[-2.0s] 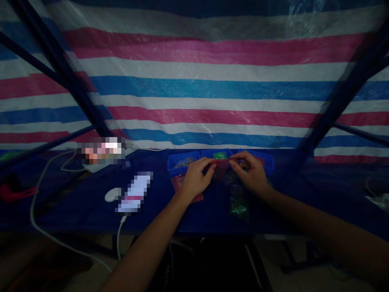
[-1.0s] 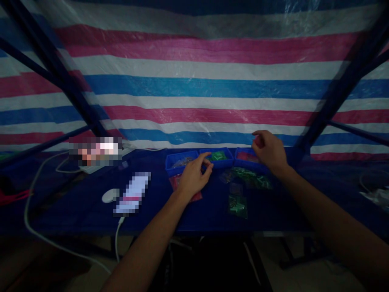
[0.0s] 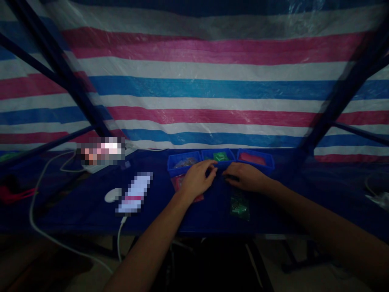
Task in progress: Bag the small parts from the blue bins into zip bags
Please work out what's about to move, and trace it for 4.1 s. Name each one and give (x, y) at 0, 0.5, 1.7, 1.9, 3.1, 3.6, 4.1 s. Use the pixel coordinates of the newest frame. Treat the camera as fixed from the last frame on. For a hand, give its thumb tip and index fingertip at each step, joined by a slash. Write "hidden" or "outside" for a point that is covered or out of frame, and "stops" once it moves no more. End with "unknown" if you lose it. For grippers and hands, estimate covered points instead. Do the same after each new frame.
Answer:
small clear bag of metal parts: (227, 176) (221, 171) (219, 167) (220, 166) (215, 164) (216, 164) (217, 160)
left hand: (216, 170)/(219, 164) (222, 177)/(224, 165) (217, 169)/(219, 154) (218, 171)/(219, 154) (213, 167)/(215, 156) (212, 169)/(220, 160) (211, 164)/(213, 159)
right hand: (228, 181)/(221, 178) (227, 171)/(225, 168) (222, 170)/(224, 164) (222, 168)/(226, 160) (217, 166)/(217, 165) (220, 159)/(222, 163) (222, 157)/(221, 163)

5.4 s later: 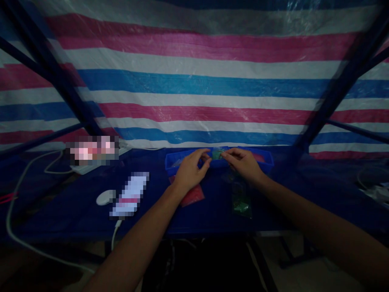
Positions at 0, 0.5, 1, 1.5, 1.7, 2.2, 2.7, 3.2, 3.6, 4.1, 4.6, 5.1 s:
small clear bag of metal parts: (218, 155) (225, 151) hidden hidden hidden hidden hidden hidden hidden hidden hidden hidden
small clear bag of metal parts: hidden hidden hidden hidden hidden (217, 175) (216, 172) (219, 167) (218, 162) (217, 161) (216, 163) (219, 162)
left hand: (210, 161)/(213, 151) (216, 168)/(221, 165) (199, 157)/(204, 152) (187, 158)/(188, 157) (191, 157)/(189, 153) (194, 156)/(194, 156) (214, 168)/(218, 166) (217, 172)/(220, 161) (215, 165)/(216, 154) (213, 166)/(213, 155) (215, 170)/(217, 158) (217, 169)/(220, 159)
right hand: (223, 155)/(224, 157) (229, 151)/(229, 148) (221, 174)/(223, 169) (230, 179)/(222, 178) (225, 182)/(221, 177) (224, 179)/(217, 180) (224, 179)/(217, 180) (222, 169)/(220, 165) (221, 164)/(225, 156) (220, 165)/(223, 157) (219, 169)/(219, 158) (221, 169)/(219, 160)

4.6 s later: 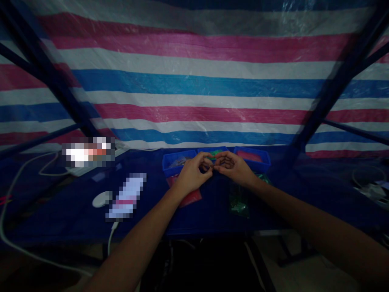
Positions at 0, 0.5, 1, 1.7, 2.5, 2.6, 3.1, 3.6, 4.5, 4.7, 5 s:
small clear bag of metal parts: (213, 164) (216, 163) (214, 161) (214, 162) (215, 162) (215, 162) (216, 164) (216, 163) (186, 152) (178, 161) (178, 161)
left hand: (212, 171)/(214, 158) (214, 170)/(217, 160) (217, 171)/(216, 157) (213, 164)/(210, 151) (214, 166)/(213, 155) (214, 166)/(214, 156) (213, 163)/(212, 157) (215, 167)/(212, 159) (188, 152)/(188, 148) (183, 156)/(187, 153) (187, 156)/(193, 155)
right hand: (216, 169)/(216, 159) (218, 169)/(216, 160) (218, 164)/(217, 158) (217, 165)/(218, 157) (218, 163)/(218, 157) (218, 163)/(218, 157) (219, 161)/(219, 155) (218, 162)/(220, 156) (228, 155)/(225, 148) (230, 159)/(227, 158) (232, 172)/(232, 169)

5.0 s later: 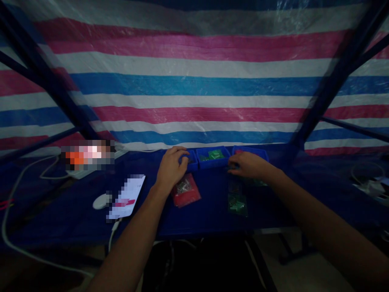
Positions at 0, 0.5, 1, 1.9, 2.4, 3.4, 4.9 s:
small clear bag of green parts: (233, 168) (226, 162) (214, 161) (214, 166) (213, 164) (213, 162) (213, 159)
left hand: (186, 157)/(192, 155) (216, 174)/(215, 153) (212, 169)/(214, 153) (211, 168)/(215, 164) (215, 171)/(213, 155) (212, 166)/(214, 156) (210, 165)/(212, 160)
right hand: (231, 172)/(231, 168) (227, 162)/(223, 157) (217, 169)/(214, 161) (217, 164)/(215, 159) (217, 165)/(215, 157) (217, 163)/(218, 160) (221, 156)/(216, 162)

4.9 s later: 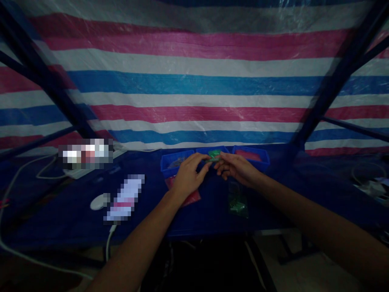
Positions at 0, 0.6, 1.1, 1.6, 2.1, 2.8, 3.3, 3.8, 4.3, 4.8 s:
small clear bag of green parts: (214, 159) (228, 146) (215, 154) stops
small clear bag of silver parts: hidden hidden hidden (222, 175) (216, 172) (212, 164) (212, 161) (212, 161) (213, 164) (211, 165)
left hand: (210, 164)/(212, 159) (214, 172)/(216, 169) (214, 173)/(217, 172) (212, 172)/(216, 172) (211, 170)/(214, 170) (212, 171)/(216, 159) (214, 166)/(215, 157) (211, 165)/(210, 159) (213, 168)/(215, 164) (209, 163)/(213, 163)
right hand: (221, 156)/(217, 162) (232, 144)/(230, 143) (228, 157)/(226, 157) (224, 181)/(217, 177) (222, 176)/(215, 176) (219, 169)/(214, 162) (220, 163)/(217, 161) (217, 166)/(216, 156) (217, 166)/(216, 165) (215, 172)/(213, 169)

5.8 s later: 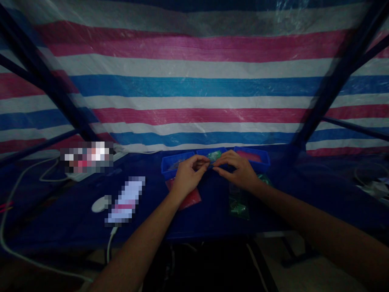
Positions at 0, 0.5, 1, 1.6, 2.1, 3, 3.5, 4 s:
small clear bag of silver parts: (211, 165) (185, 161) (177, 165) (177, 165) (177, 165) (177, 165) hidden hidden
small clear bag of dark parts: (236, 192) (236, 192) (229, 177) (213, 163) (211, 161) (213, 164) (209, 159) (209, 159)
clear zip bag of green parts: (239, 208) (239, 208) (239, 208) (239, 208) (239, 208) (239, 208) (239, 208) (232, 198)
left hand: (211, 164)/(211, 162) (186, 161)/(192, 158) (202, 167)/(210, 164) (212, 170)/(214, 156) (211, 166)/(211, 154) (212, 167)/(212, 161) (186, 160)/(190, 157) (188, 160)/(188, 156)
right hand: (216, 170)/(214, 168) (218, 175)/(219, 174) (224, 187)/(221, 180) (217, 168)/(216, 163) (217, 169)/(218, 159) (216, 169)/(216, 161) (220, 165)/(217, 158) (236, 209)/(222, 190)

